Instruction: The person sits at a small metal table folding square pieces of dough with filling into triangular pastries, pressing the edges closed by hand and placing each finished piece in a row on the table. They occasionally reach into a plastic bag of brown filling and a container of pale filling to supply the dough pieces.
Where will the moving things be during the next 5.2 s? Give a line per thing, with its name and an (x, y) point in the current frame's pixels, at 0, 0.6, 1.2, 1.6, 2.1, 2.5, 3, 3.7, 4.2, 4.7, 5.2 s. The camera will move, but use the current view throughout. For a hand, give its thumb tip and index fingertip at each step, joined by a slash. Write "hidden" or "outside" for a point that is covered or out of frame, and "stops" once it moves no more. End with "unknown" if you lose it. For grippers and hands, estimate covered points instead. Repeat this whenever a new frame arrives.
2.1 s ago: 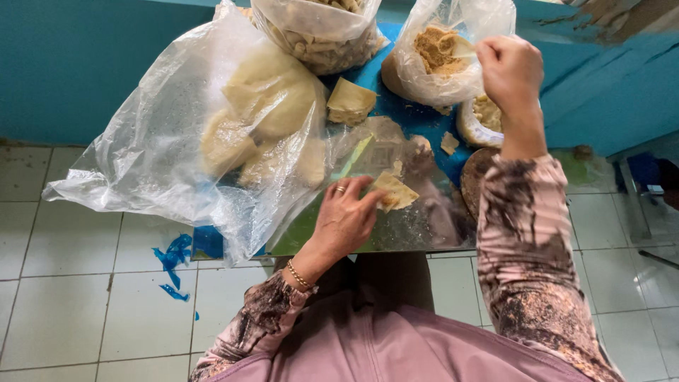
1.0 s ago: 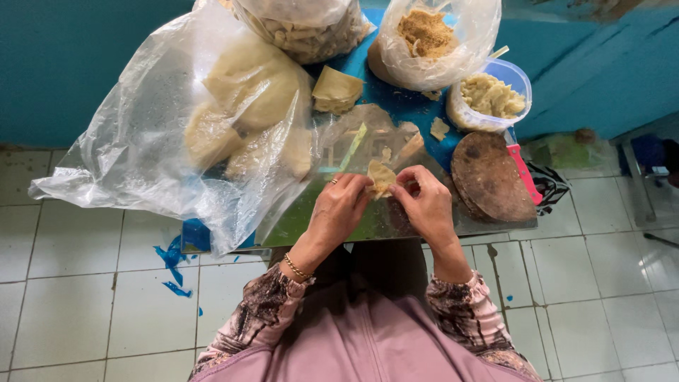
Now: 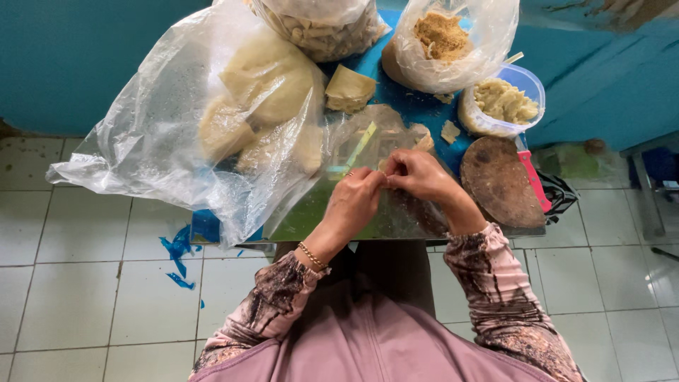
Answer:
dough wrapper with brown filling: (383, 168) (384, 172) (389, 180) (391, 184) (389, 175) (396, 98) hidden hidden hidden hidden hidden
square dough wrapper: hidden hidden hidden hidden hidden hidden hidden (371, 75) (373, 175) (384, 187) (383, 188)
left hand: (379, 183)/(379, 181) (375, 179)/(377, 180) (379, 195)/(382, 193) (378, 192)/(384, 187) (378, 185)/(386, 173) (367, 188)/(377, 170) (373, 190)/(382, 172) (366, 167)/(370, 153) (376, 180)/(371, 173) (374, 186)/(369, 179) (376, 194)/(371, 177)
right hand: (386, 181)/(389, 174) (388, 185)/(388, 179) (395, 199)/(395, 190) (396, 185)/(396, 181) (399, 183)/(394, 171) (407, 99)/(402, 83) (353, 92)/(351, 79) (384, 67)/(376, 65) (386, 183)/(383, 176) (395, 185)/(388, 180) (393, 190)/(389, 174)

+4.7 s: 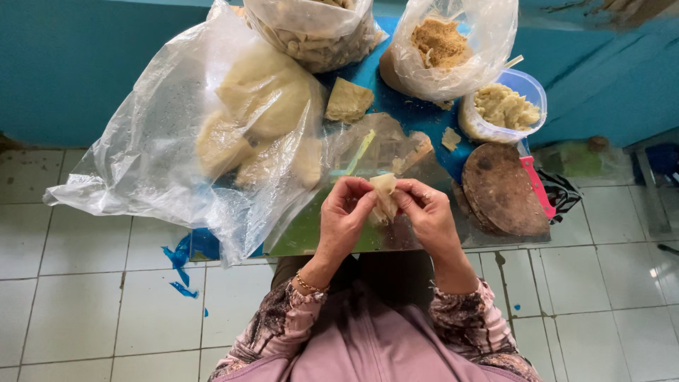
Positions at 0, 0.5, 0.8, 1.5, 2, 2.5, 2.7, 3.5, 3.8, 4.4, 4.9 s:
square dough wrapper: (385, 197) (385, 199) (394, 188) (389, 168) stops
square dough wrapper: hidden hidden (362, 200) (372, 211) (401, 211) (384, 198) (383, 198) (394, 205) (401, 207) stops
square dough wrapper: hidden hidden (359, 200) (364, 208) (364, 224) (363, 230) (374, 231) (387, 196) (395, 194) stops
left hand: (375, 194)/(370, 187) (377, 203)/(372, 186) (348, 193)/(350, 187) (351, 203)/(352, 195) (363, 217)/(365, 206) (363, 219)/(367, 212) (372, 221)/(376, 214) (378, 211)/(380, 199) (378, 214)/(383, 205) (382, 210)/(385, 205) (380, 209)/(384, 204)
right hand: (396, 193)/(389, 187) (394, 198)/(390, 182) (415, 184)/(406, 173) (410, 191)/(401, 178) (409, 203)/(404, 194) (390, 180)/(391, 172) (394, 181)/(398, 169) (394, 193)/(402, 183) (450, 152)/(459, 129) (489, 135)/(517, 112) (503, 125)/(522, 100)

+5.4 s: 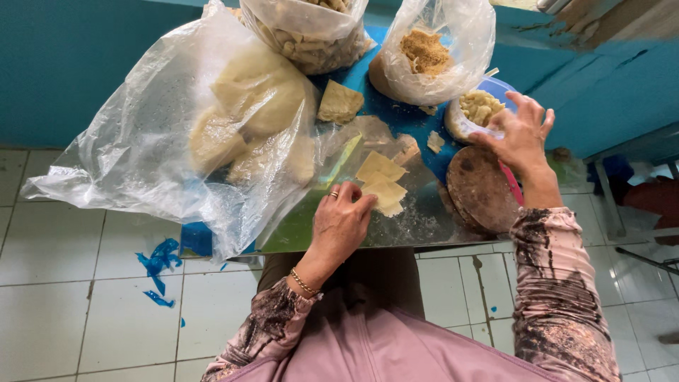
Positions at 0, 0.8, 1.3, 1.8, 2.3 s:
right hand: (473, 137)/(489, 125) (478, 137)/(495, 125) (478, 137)/(496, 123) (469, 134)/(482, 113) (460, 135)/(479, 122)

